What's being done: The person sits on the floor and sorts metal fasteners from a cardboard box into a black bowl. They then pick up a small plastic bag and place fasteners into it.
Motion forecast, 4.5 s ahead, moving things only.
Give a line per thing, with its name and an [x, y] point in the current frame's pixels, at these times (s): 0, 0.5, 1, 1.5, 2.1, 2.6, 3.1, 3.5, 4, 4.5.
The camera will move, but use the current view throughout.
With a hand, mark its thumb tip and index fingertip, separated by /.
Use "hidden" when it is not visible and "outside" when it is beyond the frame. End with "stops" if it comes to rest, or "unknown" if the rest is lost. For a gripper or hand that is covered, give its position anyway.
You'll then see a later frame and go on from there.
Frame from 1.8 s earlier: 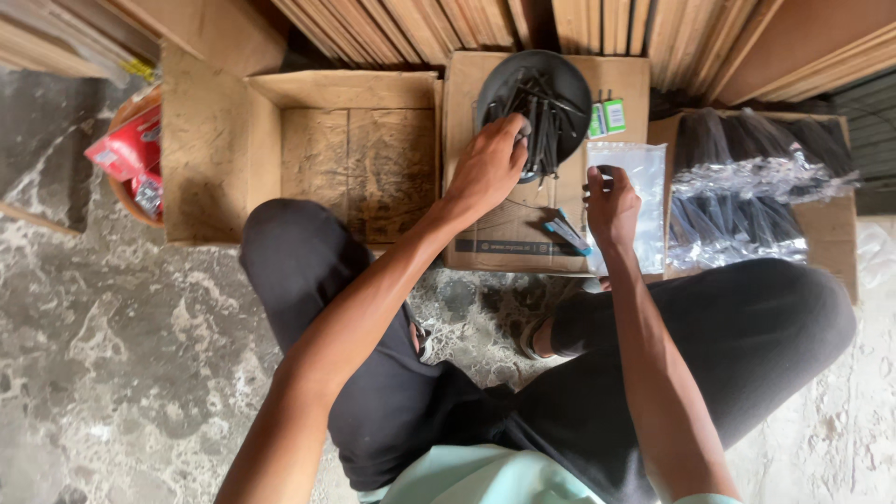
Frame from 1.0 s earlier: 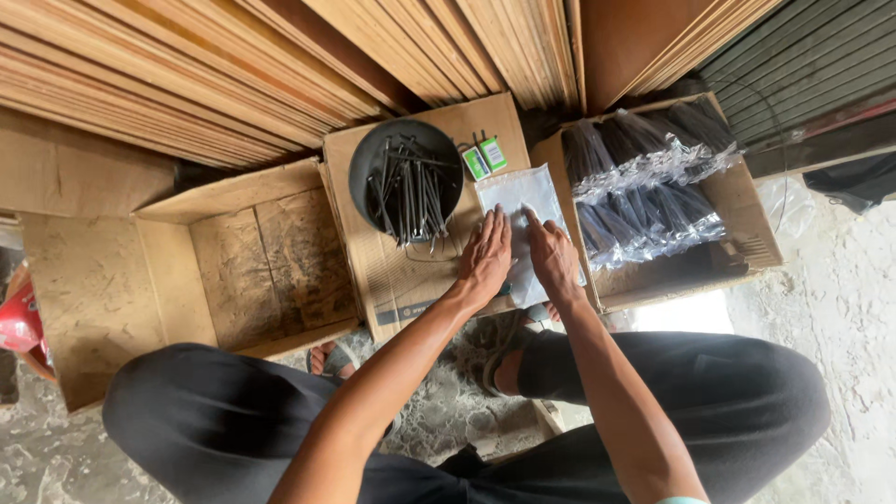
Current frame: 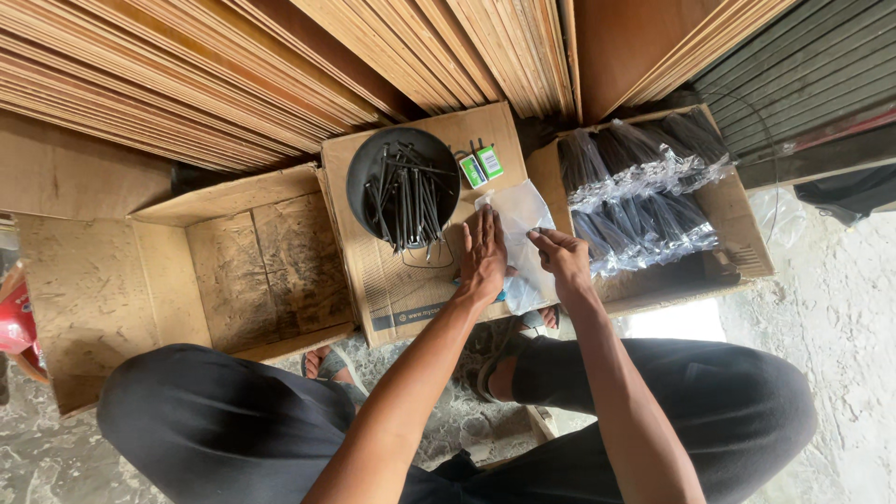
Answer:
small clear plastic bag: [524, 231] [569, 189] [495, 288] [420, 305] [382, 321] [398, 317] [414, 325] [399, 316] [408, 317] [413, 304]
left hand: [516, 273]/[496, 215] [510, 264]/[501, 227] [447, 270]/[465, 265] [411, 305]/[408, 304] [378, 298]/[369, 303] [395, 300]/[395, 303] [411, 324]/[413, 318] [374, 310]/[388, 305] [378, 319]/[384, 305] [378, 314]/[377, 304]
right hand: [530, 234]/[529, 232] [591, 197]/[590, 211] [525, 259]/[519, 262] [418, 328]/[441, 245] [391, 322]/[383, 300] [410, 322]/[403, 315] [419, 327]/[429, 319] [413, 331]/[426, 326] [432, 320]/[432, 311] [452, 309]/[454, 304]

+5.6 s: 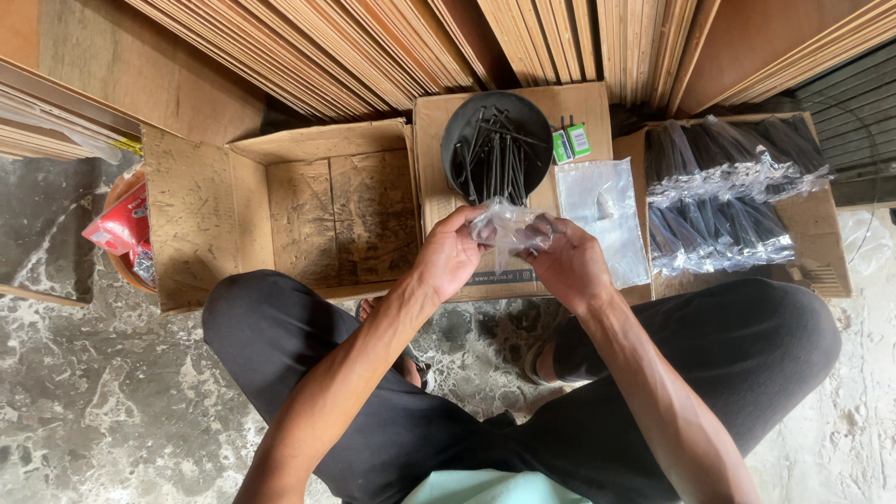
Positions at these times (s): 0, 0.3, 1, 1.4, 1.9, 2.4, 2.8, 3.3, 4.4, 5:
small clear plastic bag: [510, 231] [511, 245] [495, 256] [500, 261] [499, 257] [502, 269] [497, 272] [492, 273] [485, 264] [487, 263]
long black nail: hidden hidden hidden hidden hidden hidden hidden hidden [532, 192] [562, 216]
left hand: [480, 205]/[488, 210] [481, 216]/[481, 225] [478, 246]/[469, 214] [470, 268]/[474, 255] [464, 264]/[474, 260] [468, 264]/[483, 283] [462, 276]/[473, 289] [471, 272]/[480, 267] [455, 262]/[464, 265] [457, 264]/[467, 261]
right hand: [553, 218]/[547, 229] [544, 227]/[537, 231] [494, 274]/[513, 254] [525, 260]/[544, 234] [529, 268]/[530, 254] [519, 283]/[522, 267] [515, 285]/[513, 270] [505, 274]/[496, 267] [529, 195]/[532, 196] [575, 201]/[574, 196]

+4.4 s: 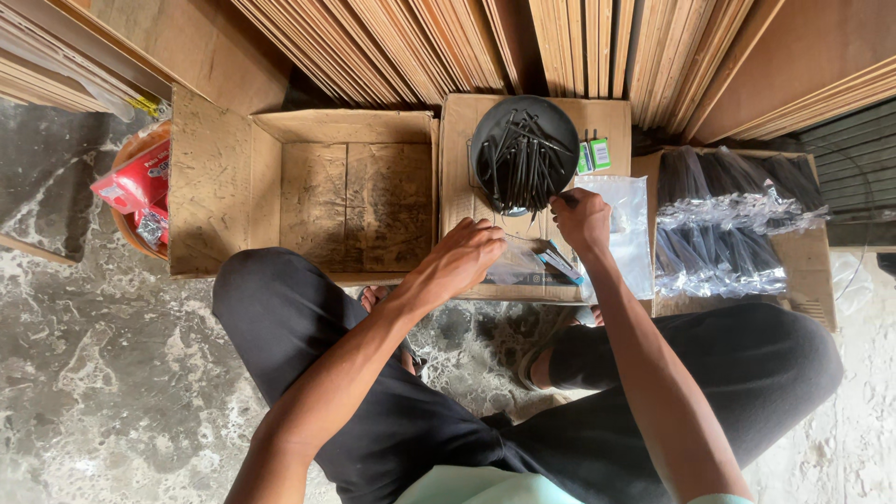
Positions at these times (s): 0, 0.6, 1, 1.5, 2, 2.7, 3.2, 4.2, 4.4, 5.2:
long black nail: [560, 196] [600, 217] [558, 260] [549, 256] hidden hidden hidden hidden hidden hidden
long black nail: hidden hidden hidden hidden hidden [530, 217] [578, 201] [537, 249] hidden hidden
left hand: [486, 253]/[494, 257] [490, 255]/[499, 253] [492, 260]/[505, 249] [499, 262]/[521, 252] [502, 261]/[526, 249] [492, 256]/[518, 236] [489, 253]/[518, 236] [490, 255]/[517, 241] [489, 254]/[516, 239] [498, 249]/[522, 236]
right hand: [557, 198]/[559, 200] [616, 204]/[614, 199] [556, 263]/[545, 252] [572, 264]/[565, 260] [551, 259]/[543, 257] [538, 213]/[533, 211] [590, 203]/[586, 194] [550, 247]/[547, 241] [561, 229]/[559, 218] [562, 209]/[572, 193]

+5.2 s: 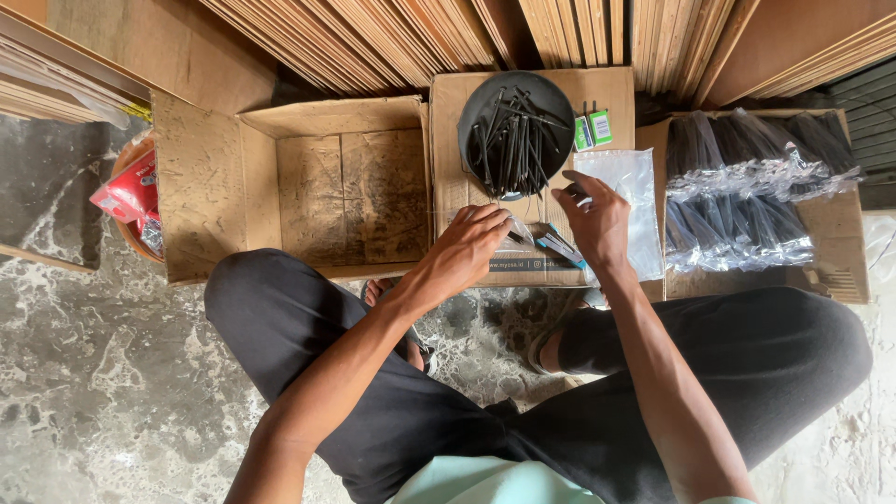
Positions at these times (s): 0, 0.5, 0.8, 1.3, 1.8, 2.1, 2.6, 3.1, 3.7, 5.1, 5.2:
long black nail: hidden [546, 172] [583, 178] [529, 227] [526, 231] hidden hidden hidden hidden hidden hidden
long black nail: hidden hidden hidden hidden hidden hidden [543, 163] [565, 200] [520, 231] hidden hidden
right hand: [551, 192]/[561, 174] [563, 186]/[557, 177] [617, 180]/[615, 175] [546, 229]/[546, 225] [532, 240]/[536, 225] [540, 226]/[544, 219] [540, 202]/[549, 177] [593, 198]/[606, 200] [521, 249]/[519, 230] [536, 218]/[538, 207] [529, 201]/[534, 183]

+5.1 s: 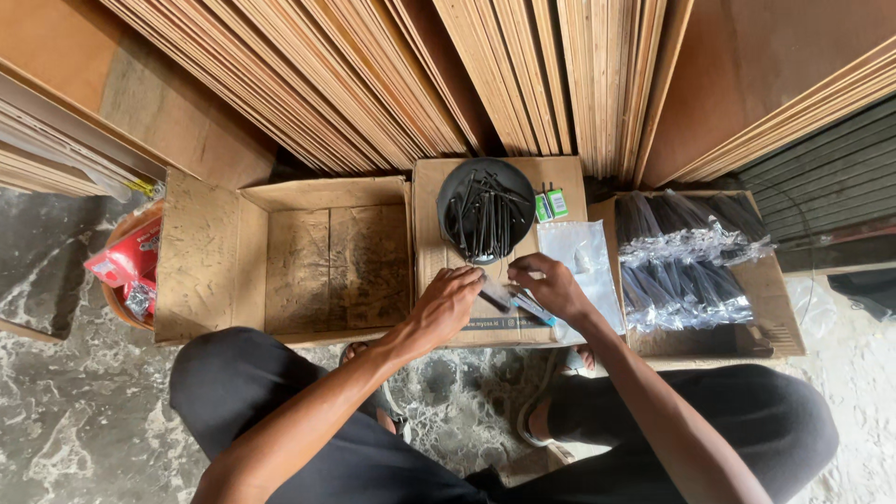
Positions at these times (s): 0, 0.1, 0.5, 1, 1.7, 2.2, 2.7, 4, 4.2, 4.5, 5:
long black nail: hidden hidden [494, 246] [517, 284] [489, 300] hidden hidden hidden hidden hidden hidden
long black nail: hidden hidden hidden hidden hidden hidden [498, 236] [491, 295] hidden hidden hidden
left hand: [462, 294]/[480, 282] [463, 293]/[482, 281] [456, 292]/[480, 275] [461, 296]/[484, 273] [467, 297]/[485, 276] [467, 298]/[484, 279] [472, 302]/[490, 286] [477, 286]/[486, 267] [475, 289]/[487, 271] [482, 300]/[488, 279] [486, 298]/[496, 303]
right hand: [506, 276]/[508, 267] [499, 262]/[503, 247] [493, 253]/[490, 239] [545, 271]/[541, 267] [495, 302]/[494, 299] [511, 271]/[508, 257] [501, 252]/[497, 247] [504, 304]/[498, 293] [493, 308]/[497, 294] [514, 289]/[520, 280] [519, 291]/[521, 283]

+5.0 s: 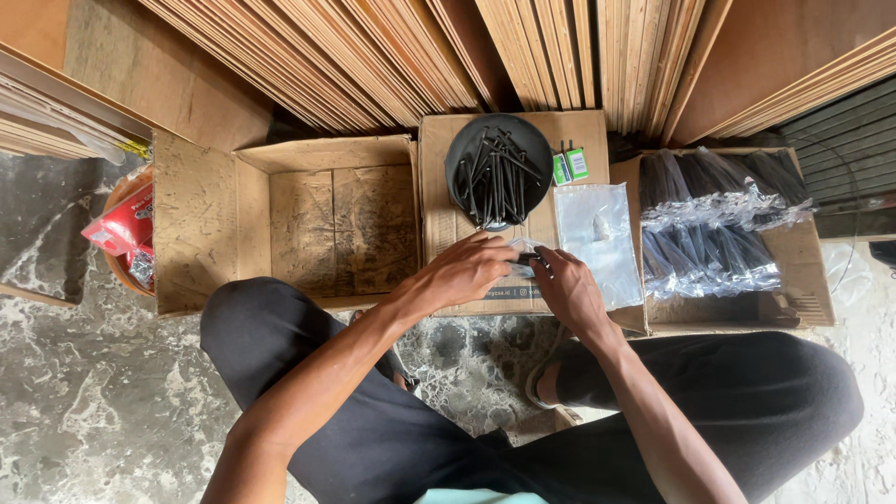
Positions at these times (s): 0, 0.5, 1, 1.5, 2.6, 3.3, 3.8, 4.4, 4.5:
long black nail: hidden hidden [521, 205] [528, 203] [556, 208] [510, 255] hidden hidden hidden
left hand: [497, 272]/[508, 276] [492, 275]/[495, 272] [493, 275]/[495, 274] [487, 269]/[501, 269] [483, 276]/[495, 274] [484, 278]/[481, 286] [483, 280]/[488, 281] stops
right hand: [533, 263]/[535, 253] [535, 255]/[536, 254] [519, 221]/[523, 235] [544, 216]/[542, 208] [585, 212]/[580, 204] [530, 265]/[522, 260] [526, 237]/[536, 228] [550, 196]/[544, 197] [567, 182]/[562, 180]

